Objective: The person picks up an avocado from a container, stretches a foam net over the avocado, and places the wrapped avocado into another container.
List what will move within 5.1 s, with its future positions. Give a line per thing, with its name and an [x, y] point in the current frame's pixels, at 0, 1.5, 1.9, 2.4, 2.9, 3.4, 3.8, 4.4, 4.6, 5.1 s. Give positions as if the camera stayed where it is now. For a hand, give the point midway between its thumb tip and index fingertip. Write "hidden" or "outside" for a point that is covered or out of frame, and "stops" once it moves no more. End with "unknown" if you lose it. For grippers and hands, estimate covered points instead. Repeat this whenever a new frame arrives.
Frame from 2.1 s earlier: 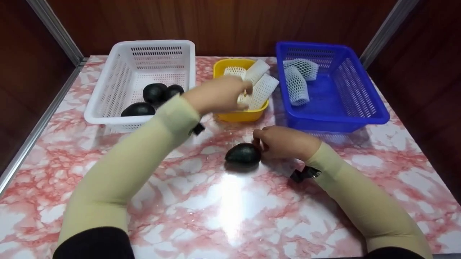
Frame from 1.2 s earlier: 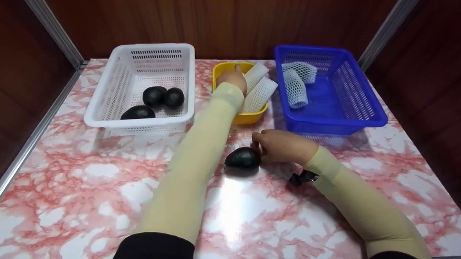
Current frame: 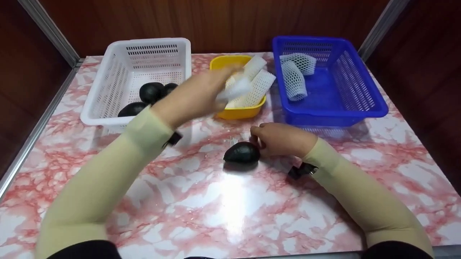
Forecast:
dark avocado: [242, 153] [242, 153] [242, 153] [242, 153] [242, 153] [242, 153] [242, 154] [231, 145] stops
white foam net sleeve: [233, 89] [198, 166] [198, 167] [204, 164] [210, 161] [209, 161] [209, 161] [209, 163] [209, 159] [209, 141]
left hand: [237, 84] [210, 158] [210, 153] [215, 153] [220, 154] [220, 154] [220, 153] [220, 151] [219, 147] [225, 135]
right hand: [262, 145] [263, 145] [262, 145] [263, 145] [264, 145] [251, 142] [248, 154] [235, 146] stops

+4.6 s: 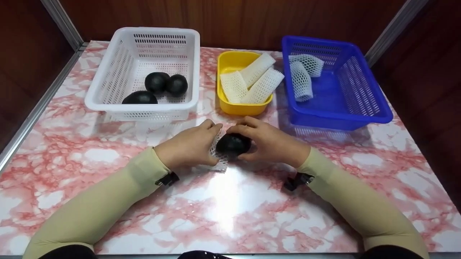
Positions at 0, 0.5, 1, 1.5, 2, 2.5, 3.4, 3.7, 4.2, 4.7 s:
white foam net sleeve: [217, 152] [219, 133] [217, 143] [222, 143] [225, 145] [223, 145] [225, 143] [224, 144] [228, 142] [231, 141]
left hand: [223, 142] [230, 130] [227, 139] [227, 146] [233, 146] [215, 147] [223, 148] [213, 148] [222, 148] [234, 146]
right hand: [237, 144] [238, 143] [238, 143] [239, 140] [240, 141] [242, 142] stops

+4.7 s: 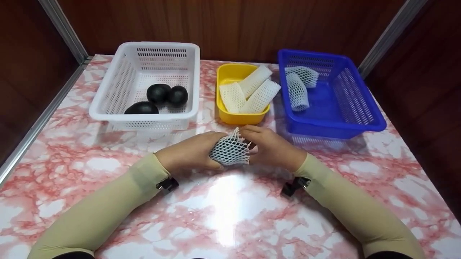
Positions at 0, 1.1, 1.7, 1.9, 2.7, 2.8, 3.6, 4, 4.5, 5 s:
dark avocado: [228, 150] [226, 151] [226, 152] [226, 153] [247, 121] [256, 110] [260, 112] [253, 109] [243, 124] [272, 84]
white foam net sleeve: [230, 150] [230, 150] [225, 152] [225, 153] [247, 121] [256, 110] [260, 112] [252, 108] [241, 124] [271, 83]
left hand: [233, 154] [231, 153] [221, 151] [218, 153] stops
right hand: [241, 147] [242, 135] [229, 155] [231, 155] [255, 117] [262, 105] [263, 104] [259, 111] [249, 128] [282, 87]

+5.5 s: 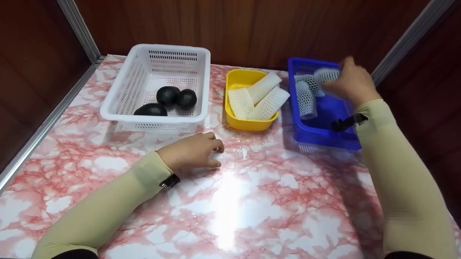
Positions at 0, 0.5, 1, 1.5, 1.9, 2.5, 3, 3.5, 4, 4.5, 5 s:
dark avocado: [330, 79] [325, 100] [326, 102] stops
white foam net sleeve: [328, 78] [325, 100] [326, 102] stops
left hand: [224, 157] [224, 157] [224, 156] [224, 156] [225, 156] [224, 156] [225, 157] [224, 157] [225, 160] [226, 131] unknown
right hand: [336, 70] [329, 94] [328, 99] [333, 75] [323, 64] [270, 83] [249, 129] [237, 159] [237, 164] [237, 163] unknown

